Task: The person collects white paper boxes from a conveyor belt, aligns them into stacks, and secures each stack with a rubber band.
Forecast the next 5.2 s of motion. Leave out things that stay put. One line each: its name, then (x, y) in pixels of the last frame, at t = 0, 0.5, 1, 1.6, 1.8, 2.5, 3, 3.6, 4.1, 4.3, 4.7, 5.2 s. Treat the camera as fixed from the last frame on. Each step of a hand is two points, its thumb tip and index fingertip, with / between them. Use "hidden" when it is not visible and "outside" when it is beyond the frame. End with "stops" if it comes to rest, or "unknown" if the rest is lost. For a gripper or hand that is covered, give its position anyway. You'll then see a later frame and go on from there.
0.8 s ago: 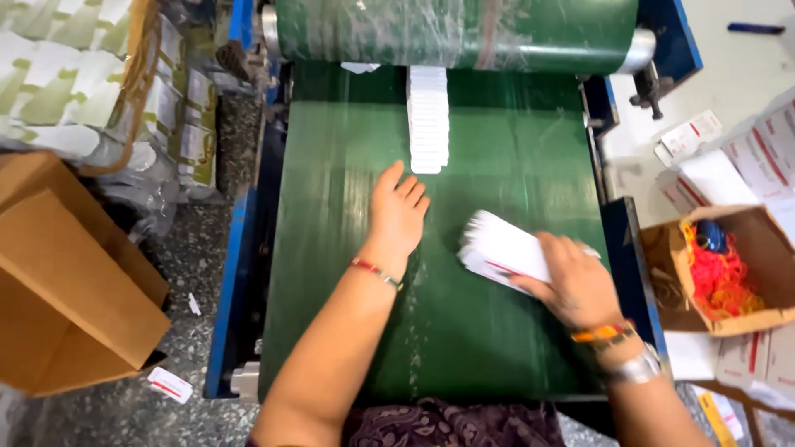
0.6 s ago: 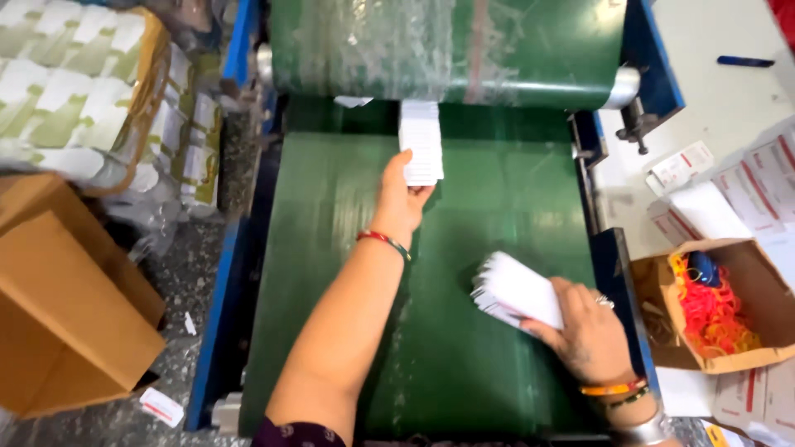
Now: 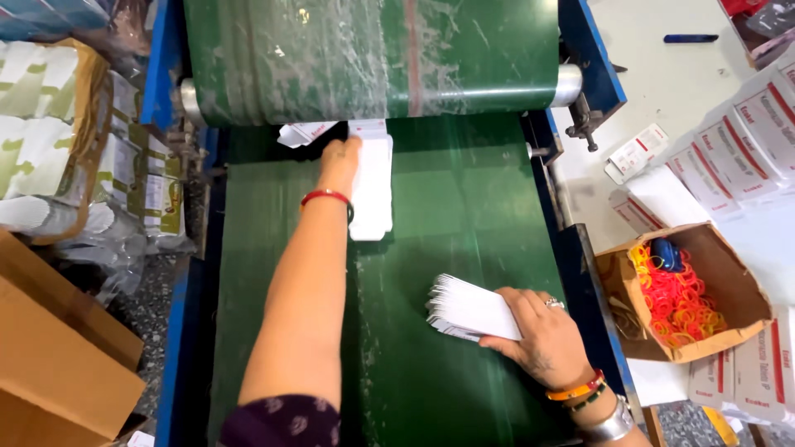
stack of flat white paper boxes: (482, 312) (413, 329) (392, 329) (407, 307) (417, 306) (374, 329) (397, 351) (392, 362) (389, 371) (385, 374) (378, 370) (391, 323)
batch of overlapping white paper boxes: (371, 192) (384, 297) (392, 300) hidden hidden hidden hidden hidden hidden hidden hidden hidden
flat white box with red stripe: (307, 132) (307, 132) (307, 132) (307, 132) (307, 132) (338, 169) (373, 274) (383, 281) (376, 280) (378, 281) (372, 300) hidden
left hand: (356, 134)/(356, 148) (410, 309)/(420, 269) (340, 277)/(326, 238) (397, 345)/(388, 266) (399, 348)/(392, 261) (336, 202)/(309, 157) (345, 285)/(344, 272) (372, 278)/(398, 268) (356, 258)/(365, 252) (360, 269)/(359, 258) (360, 290)/(354, 278) (373, 361)/(378, 276)
right hand: (480, 340)/(502, 290) (418, 362)/(416, 294) (401, 368)/(392, 280) (531, 274)/(535, 216) (472, 286)/(468, 237) (394, 368)/(380, 286) (411, 390)/(402, 312) (413, 400)/(398, 319) (408, 405)/(396, 325) (404, 410)/(392, 328) (396, 408)/(386, 324) (396, 367)/(398, 267)

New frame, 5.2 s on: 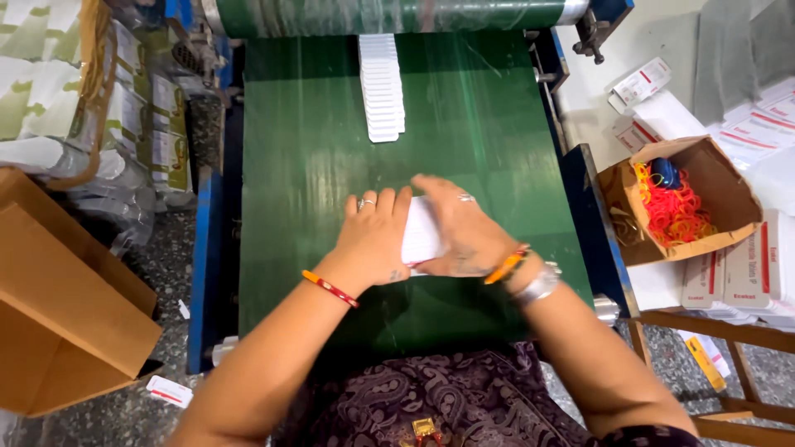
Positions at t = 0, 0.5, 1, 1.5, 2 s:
stack of flat white paper boxes: (416, 232) (424, 244) (361, 260) (441, 281) (439, 301)
rubber band: hidden hidden hidden (507, 275) (525, 260)
left hand: (400, 270)/(403, 191) (405, 277)/(409, 216) (357, 313)/(365, 267) (417, 325)/(458, 279) (414, 375)/(448, 283)
right hand: (423, 271)/(423, 177) (470, 269)/(489, 195) (643, 205)/(648, 205) (518, 276)/(515, 274) (559, 232)/(558, 230)

